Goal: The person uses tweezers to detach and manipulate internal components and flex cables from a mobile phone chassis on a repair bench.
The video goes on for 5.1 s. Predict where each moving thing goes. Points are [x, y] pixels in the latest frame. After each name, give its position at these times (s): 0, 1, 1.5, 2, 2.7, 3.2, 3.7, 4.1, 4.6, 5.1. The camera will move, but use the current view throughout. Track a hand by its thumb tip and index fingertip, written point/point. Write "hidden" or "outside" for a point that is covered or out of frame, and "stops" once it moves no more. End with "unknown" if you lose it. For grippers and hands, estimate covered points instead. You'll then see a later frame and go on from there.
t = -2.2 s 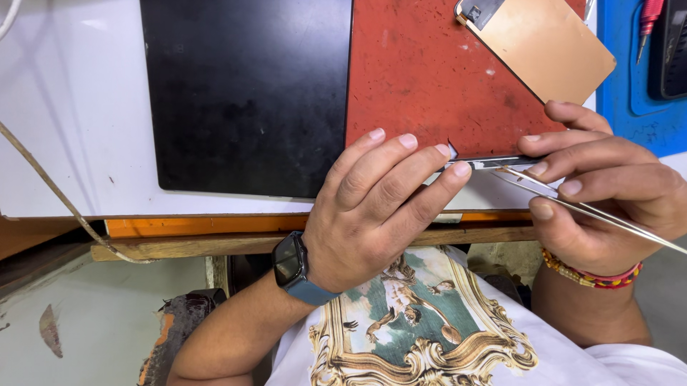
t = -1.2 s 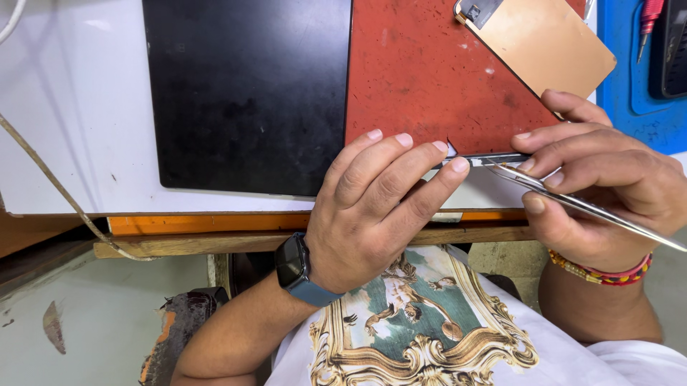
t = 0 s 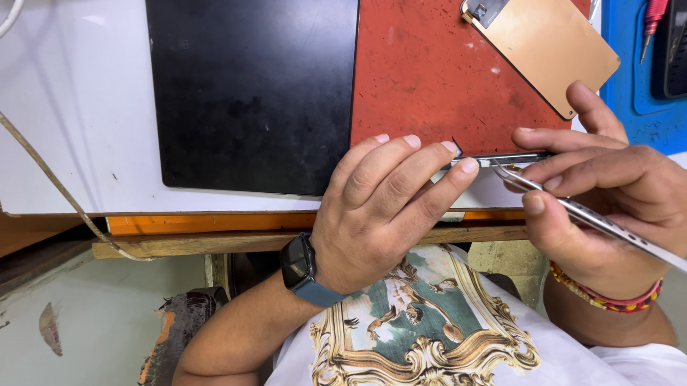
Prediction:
curved metal tweezers: [593, 218] [522, 245] [520, 244] [566, 240] [566, 234] [539, 238] [529, 238] [571, 223] [540, 228] [517, 225]
right hand: [530, 184]/[567, 187] [485, 200]/[521, 214] [479, 202]/[511, 212] [518, 201]/[559, 196] [513, 187]/[548, 190] [499, 191]/[524, 198] [496, 197]/[509, 195] [517, 186]/[541, 186] [498, 188]/[519, 193] [491, 194]/[507, 193]

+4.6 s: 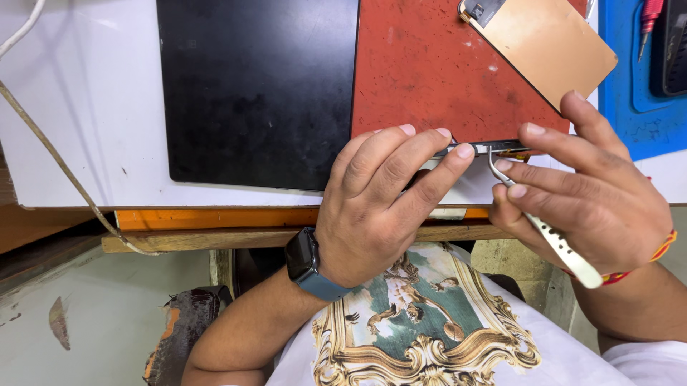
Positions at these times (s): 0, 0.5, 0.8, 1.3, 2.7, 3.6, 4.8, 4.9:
curved metal tweezers: [540, 223] [517, 220] [561, 218] [584, 207] [516, 223] [523, 221] [635, 184] [657, 181]
left hand: [435, 182]/[467, 148] [434, 180]/[466, 148] [433, 184]/[467, 154] [431, 182]/[468, 151] [432, 179]/[465, 146] [468, 184]/[490, 143] [459, 180]/[495, 152] [457, 181]/[495, 152]
right hand: [498, 184]/[519, 188] [491, 190]/[507, 189] [507, 185]/[537, 184] [525, 182]/[554, 170] [491, 193]/[505, 191] [487, 192]/[503, 190] [591, 173]/[614, 152] [596, 178]/[612, 157]

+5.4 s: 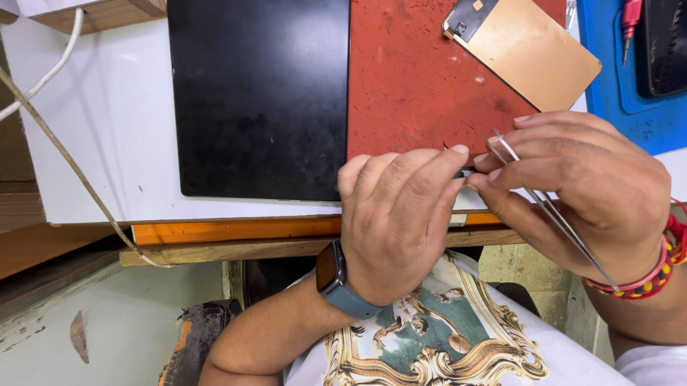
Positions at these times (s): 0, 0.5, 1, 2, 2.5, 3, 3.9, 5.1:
curved metal tweezers: [553, 210] [563, 194] [549, 183] [637, 141] [654, 194] [604, 238] [595, 207] [522, 221]
black phone chassis: [476, 170] [477, 171] [483, 171] [485, 161] stops
left hand: [456, 183]/[462, 150] [438, 180]/[462, 141] [433, 183]/[458, 146] [448, 184]/[480, 162] [445, 184]/[483, 161] stops
right hand: [472, 178]/[501, 167] [482, 185]/[497, 162] [477, 182]/[492, 155] [565, 150]/[583, 127] outside/[637, 172] [553, 203]/[595, 203] [537, 188]/[577, 187] [495, 212]/[508, 211]

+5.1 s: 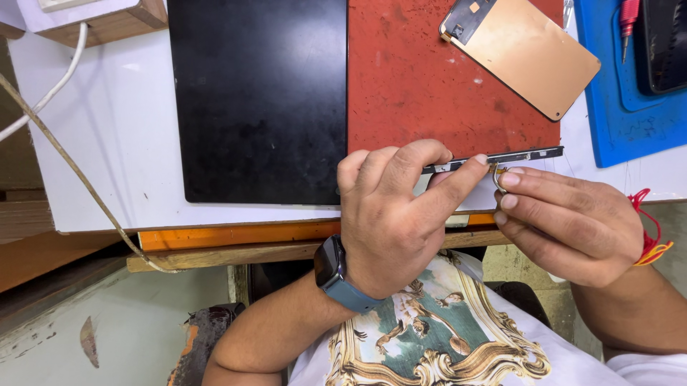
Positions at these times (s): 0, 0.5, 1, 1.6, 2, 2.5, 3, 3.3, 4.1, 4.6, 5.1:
curved metal tweezers: [521, 220] [555, 226] [512, 208] [529, 219] [514, 209] [530, 226] [516, 210] [520, 219] [558, 247] [567, 200] [582, 196]
left hand: [443, 181]/[482, 159] [438, 180]/[480, 160] [440, 182]/[478, 161] [435, 185]/[474, 161] [438, 184]/[477, 158] [441, 185]/[475, 160] [448, 187]/[478, 159] [469, 189]/[478, 160] [483, 183]/[481, 163] [486, 193]/[488, 171] [486, 189]/[484, 177]
right hand: [494, 211]/[506, 210] [508, 196]/[539, 202] [487, 205]/[499, 208] [502, 207]/[514, 203] [498, 203]/[501, 201] [504, 211]/[513, 209] [501, 206]/[499, 203] [497, 209]/[501, 206] [515, 216]/[531, 224] [508, 169]/[541, 154] [510, 166]/[543, 149]

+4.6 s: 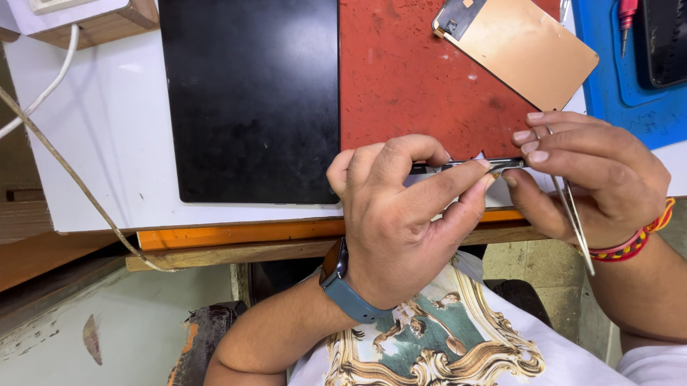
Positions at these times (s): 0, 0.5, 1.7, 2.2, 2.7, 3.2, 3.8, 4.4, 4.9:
curved metal tweezers: [566, 198] [582, 195] [595, 196] [598, 186] [636, 161] [626, 217] [629, 217] [674, 125] [627, 234]
small black and gold flex cable: [497, 168] [498, 165] [491, 184] [497, 187] [574, 169] [520, 193] [504, 207] [496, 197] [497, 201]
left hand: [481, 192]/[481, 170] [480, 188]/[478, 175] [481, 202]/[483, 185] [455, 196]/[482, 177] [455, 187]/[475, 162] [471, 208]/[494, 182] [478, 221]/[495, 198] [484, 219]/[491, 190] [484, 220]/[490, 190]
right hand: [506, 167]/[539, 151] [508, 163]/[542, 146] [513, 192]/[505, 169] [518, 195]/[517, 181] [593, 180]/[605, 158] [541, 215]/[557, 193] [540, 219]/[540, 188] [601, 220]/[604, 202] [523, 217]/[522, 200]

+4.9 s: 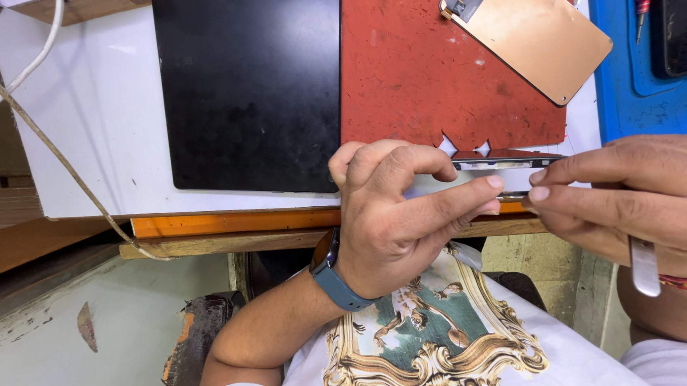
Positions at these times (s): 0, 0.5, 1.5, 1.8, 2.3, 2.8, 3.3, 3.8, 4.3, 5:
curved metal tweezers: [639, 231] [634, 223] [616, 108] [620, 146] [631, 229] [543, 245] [538, 246] [526, 250] stops
black phone chassis: [483, 160] [482, 161] [481, 160] [479, 160] [473, 166] [469, 170] stops
small black and gold flex cable: [515, 195] [511, 180] [533, 90] [533, 106] stops
left hand: [493, 215]/[502, 183] [478, 194]/[480, 156] [450, 185]/[473, 174] [456, 180]/[471, 165] [465, 186]/[456, 136] [468, 187]/[462, 135] [467, 187]/[464, 140] [466, 186]/[461, 137] stops
right hand: [530, 212]/[531, 194] [538, 189]/[541, 178] [555, 98]/[556, 88] [577, 108]/[578, 92] [564, 212]/[609, 220] [494, 215]/[538, 229] [491, 214]/[532, 228] [482, 218]/[519, 237] [487, 211]/[528, 231] [484, 212]/[526, 233]

